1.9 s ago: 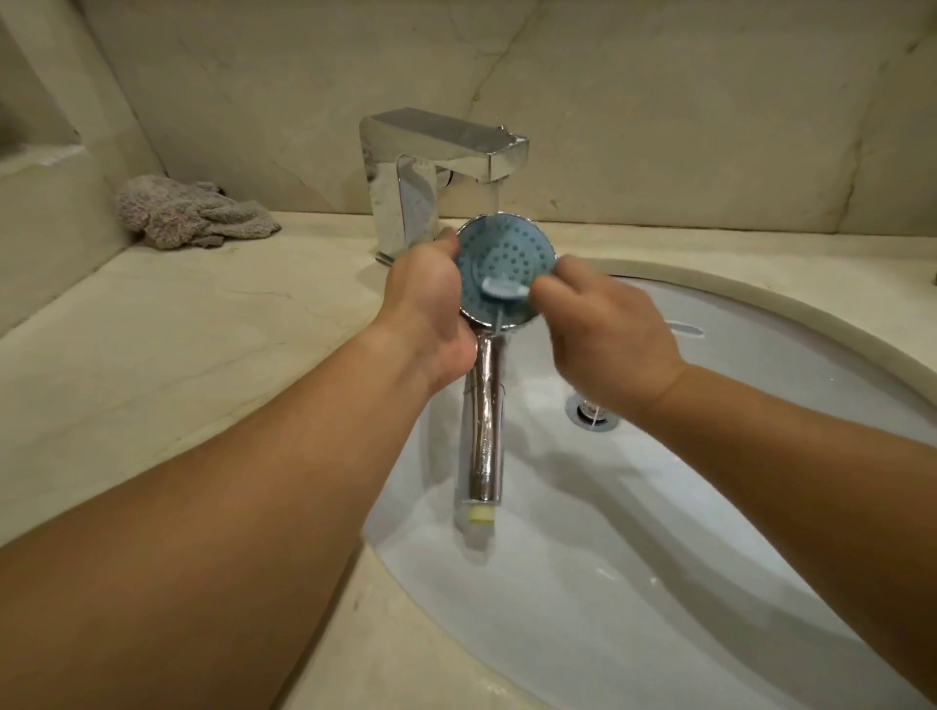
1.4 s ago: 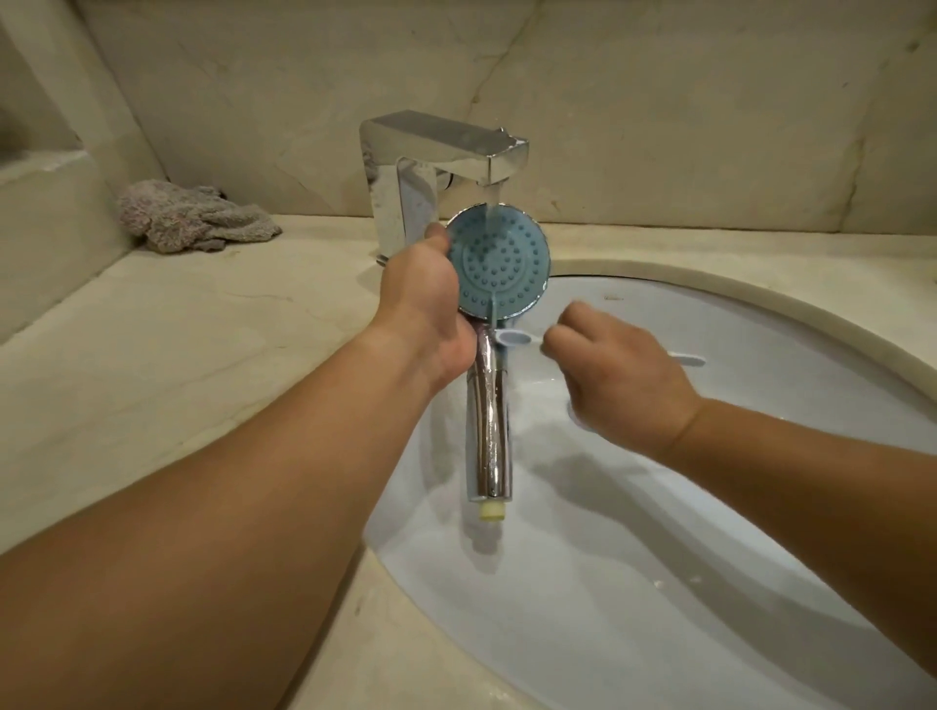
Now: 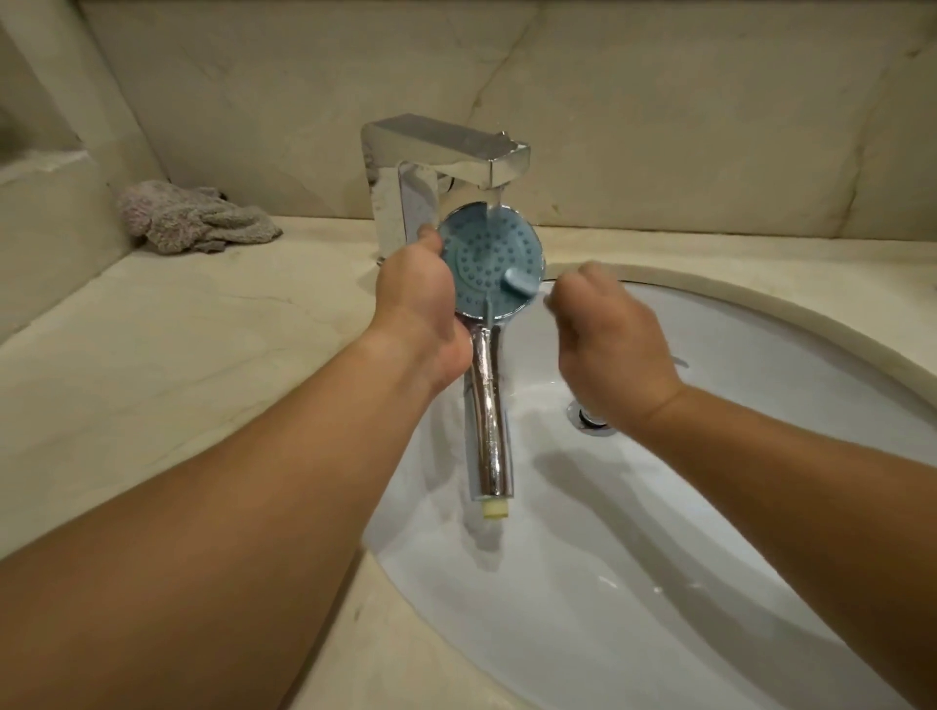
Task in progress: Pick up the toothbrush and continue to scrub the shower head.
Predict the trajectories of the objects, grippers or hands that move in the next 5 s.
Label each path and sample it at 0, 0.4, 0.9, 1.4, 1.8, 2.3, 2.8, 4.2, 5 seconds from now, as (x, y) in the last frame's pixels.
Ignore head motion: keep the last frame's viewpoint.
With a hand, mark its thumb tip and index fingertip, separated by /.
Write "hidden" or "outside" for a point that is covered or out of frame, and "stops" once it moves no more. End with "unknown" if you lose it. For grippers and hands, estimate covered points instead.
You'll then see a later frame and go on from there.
chrome handheld shower head: (486, 331) (487, 339) (491, 338) (488, 333) (498, 335) (521, 304) (499, 300) (482, 305) (492, 307)
white toothbrush with blue bristles: (537, 290) (500, 241) (479, 300) (522, 306) (567, 280) (609, 278) (555, 238) (497, 274) (501, 266)
left hand: (428, 239)/(466, 238) (453, 240)/(503, 244) (451, 241)/(500, 250) (432, 237)/(479, 244) (445, 224)/(486, 243) (524, 324)/(533, 313) (492, 320)/(506, 299) (482, 322)/(494, 320) (486, 325)/(500, 322)
right hand: (566, 313)/(561, 319) (520, 272)/(522, 257) (530, 316)/(511, 308) (568, 315)/(552, 312) (529, 277)/(547, 259) (549, 249)/(569, 248) (562, 235)/(564, 234) (528, 281)/(528, 286) (525, 276)/(527, 285)

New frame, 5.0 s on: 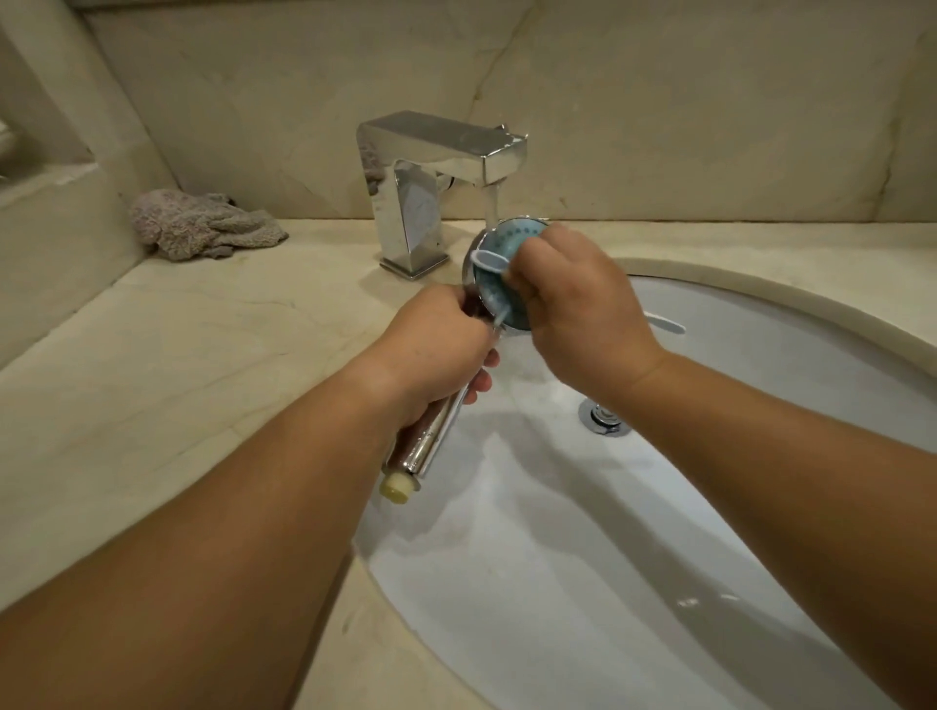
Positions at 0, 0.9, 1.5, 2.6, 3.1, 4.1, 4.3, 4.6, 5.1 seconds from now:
chrome handheld shower head: (493, 307) (491, 305) (487, 287) (497, 304) stops
white toothbrush with blue bristles: (501, 265) (549, 239) (516, 305) (549, 194) (537, 247) (568, 224) (525, 199) (492, 270) (560, 240)
left hand: (487, 326)/(503, 322) (480, 320)/(497, 310) stops
right hand: (525, 275)/(529, 283) (566, 251)/(566, 266) (541, 302)/(537, 306) (568, 209)/(574, 220) (571, 266)/(562, 271) (585, 234)/(587, 252) (539, 211)/(545, 222) (530, 281)/(519, 284) (594, 259)/(586, 266)

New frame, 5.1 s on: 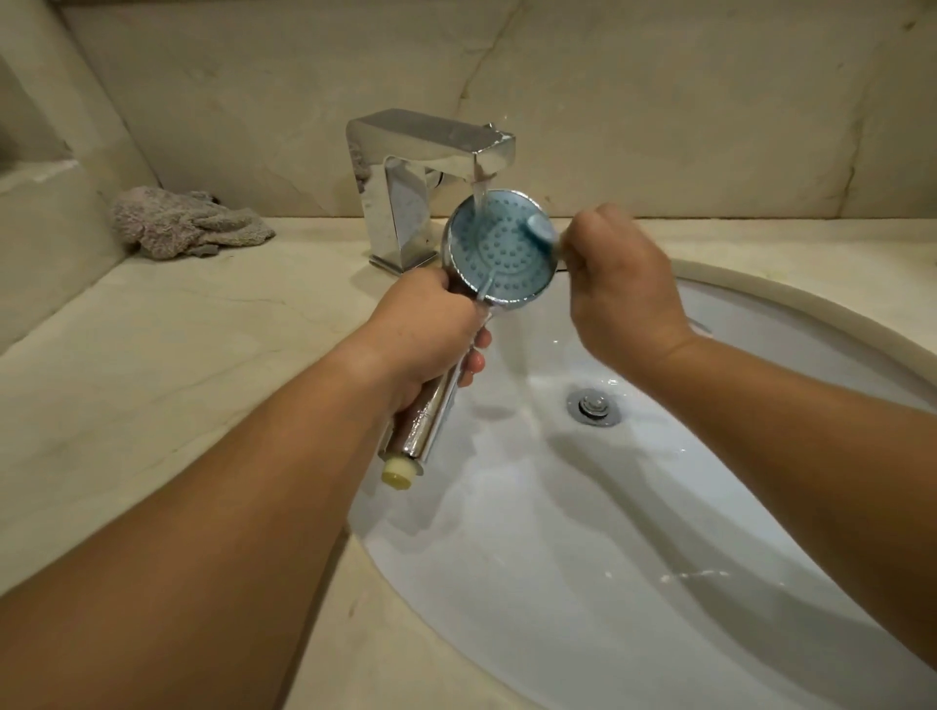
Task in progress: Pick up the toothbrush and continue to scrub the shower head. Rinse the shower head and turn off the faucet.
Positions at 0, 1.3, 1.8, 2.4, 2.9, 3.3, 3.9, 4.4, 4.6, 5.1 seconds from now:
chrome handheld shower head: (485, 296) (490, 291) (490, 304) (488, 316) (487, 309) (493, 310) (528, 296) (552, 306) (571, 250) (579, 269)
white toothbrush with blue bristles: (549, 236) (572, 251) (563, 233) (546, 420) (621, 457) stops
left hand: (478, 311)/(492, 304) (481, 306)/(495, 294) (486, 318)/(504, 314) (494, 328)/(508, 311) (485, 329)/(504, 309) (486, 331)/(500, 310) (526, 326)/(540, 293) (548, 335)/(556, 276) (565, 274)/(569, 222) (575, 291)/(570, 227)
right hand: (581, 254)/(574, 261) (596, 254)/(598, 262) (591, 248)/(589, 258) (565, 416)/(564, 417) (534, 270)/(516, 310) (513, 288)/(497, 282) (555, 285)/(543, 246) (570, 295)/(569, 253) (598, 241)/(597, 191) (605, 262)/(601, 215)

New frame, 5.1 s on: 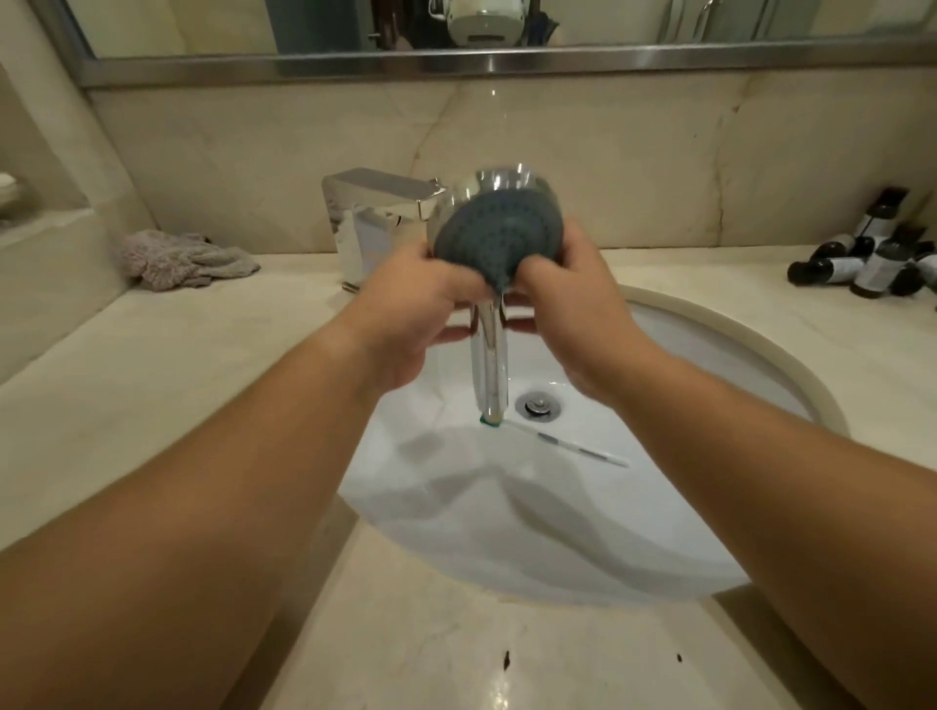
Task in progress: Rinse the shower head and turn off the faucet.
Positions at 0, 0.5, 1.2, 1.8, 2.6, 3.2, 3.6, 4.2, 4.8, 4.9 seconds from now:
chrome handheld shower head: (495, 281) (499, 285) (479, 299) (480, 286) (483, 321) (465, 351) (474, 335) (527, 261) (566, 224) (580, 264)
white toothbrush with blue bristles: (556, 442) (556, 442) (508, 422) (580, 327) (579, 274) (481, 220) (490, 173) (630, 238) (688, 201) (690, 257)
left hand: (492, 296)/(489, 252) (498, 303)/(489, 254) (480, 319)/(474, 272) (483, 303)/(473, 274) (491, 357)/(486, 355) (497, 360)/(478, 366) (509, 352)/(476, 363) (543, 296)/(530, 298) (576, 277)/(575, 268) (587, 304)/(585, 298)
right hand: (510, 274)/(508, 243) (516, 281)/(514, 253) (541, 434)/(538, 427) (556, 307)/(543, 288) (522, 215)/(525, 259) (468, 209)/(445, 196) (476, 192)/(477, 200) (542, 206)/(551, 224) (590, 175)/(604, 173) (596, 213)/(613, 217)

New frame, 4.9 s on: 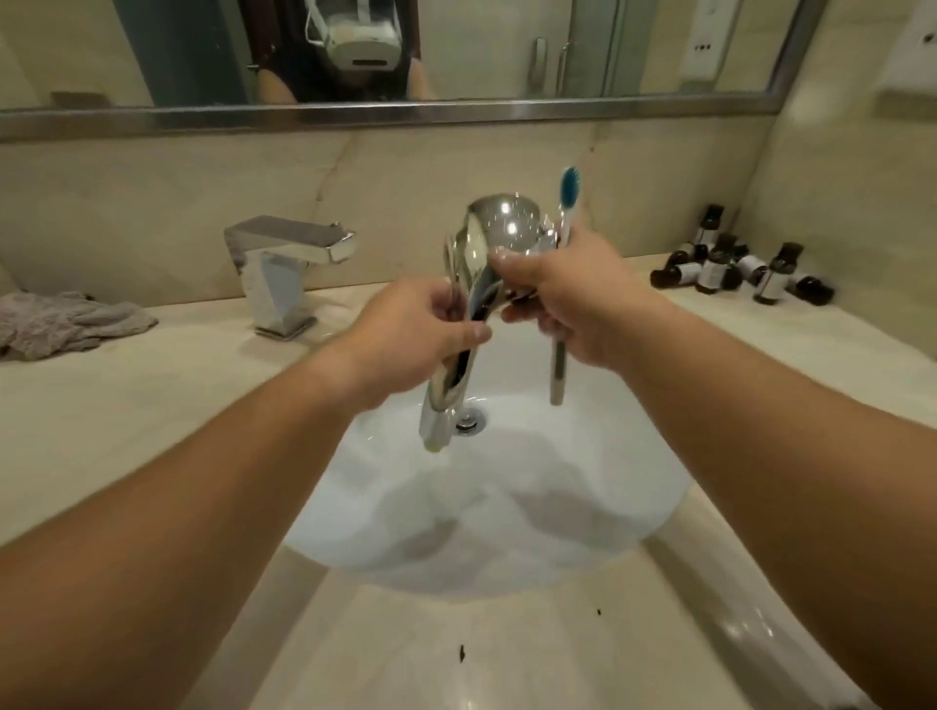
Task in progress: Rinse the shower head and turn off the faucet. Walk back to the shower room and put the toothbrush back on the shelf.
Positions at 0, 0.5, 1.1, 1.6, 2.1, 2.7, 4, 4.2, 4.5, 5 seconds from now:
chrome handheld shower head: (480, 296) (507, 266) (529, 297) (896, 287) outside hidden hidden hidden hidden outside
white toothbrush with blue bristles: (564, 285) (601, 264) (650, 298) outside hidden hidden hidden hidden hidden hidden
left hand: (491, 328)/(489, 324) (512, 314)/(513, 301) (543, 319)/(525, 320) (896, 336)/(879, 274) outside unknown
right hand: (487, 254)/(502, 254) (532, 232)/(541, 235) (675, 327)/(651, 311) outside unknown

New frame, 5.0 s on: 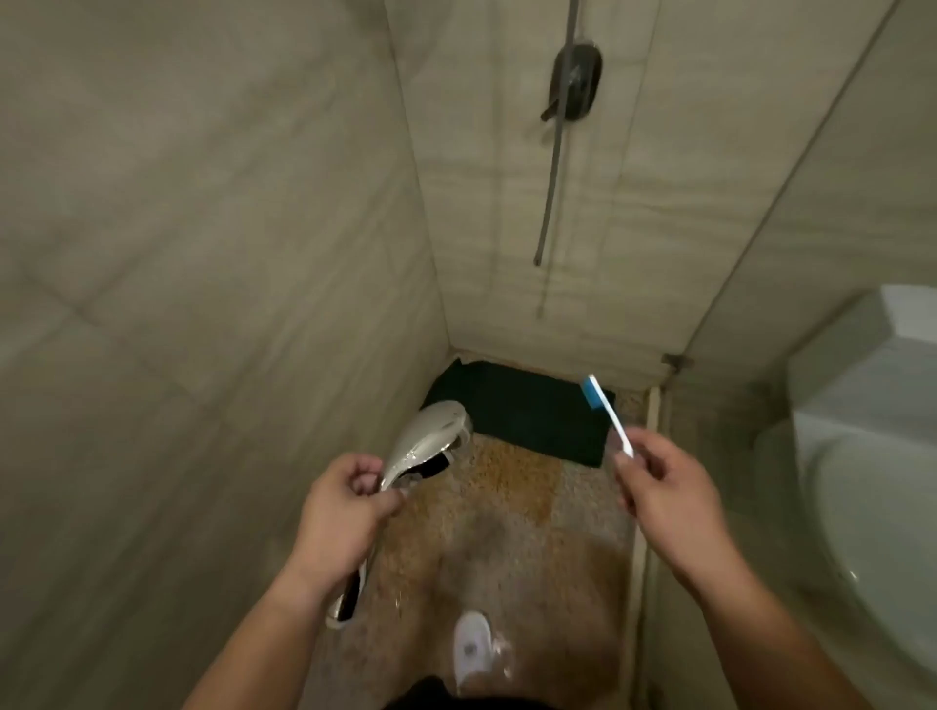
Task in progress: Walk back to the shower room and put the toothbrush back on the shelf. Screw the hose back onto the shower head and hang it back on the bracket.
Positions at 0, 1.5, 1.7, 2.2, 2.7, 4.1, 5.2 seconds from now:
chrome handheld shower head: (395, 473) (386, 128) (379, 133) (372, 139) (375, 152) (374, 108) (379, 56)
white toothbrush with blue bristles: (627, 447) (507, 149) (468, 12) outside outside stops
flexible metal shower hose: (558, 139) (558, 139) (558, 139) (558, 139) (558, 139) (615, 160) (632, 79)
left hand: (403, 499)/(388, 476) (399, 137)/(382, 125) (392, 141)/(375, 132) (386, 146)/(370, 144) (385, 161)/(374, 152) (379, 111)/(368, 113) (386, 57)/(390, 51)
right hand: (618, 455)/(607, 432) (503, 165)/(492, 141) (473, 31)/(464, 16) outside outside (506, 184)/(504, 185) (501, 77)/(491, 77)

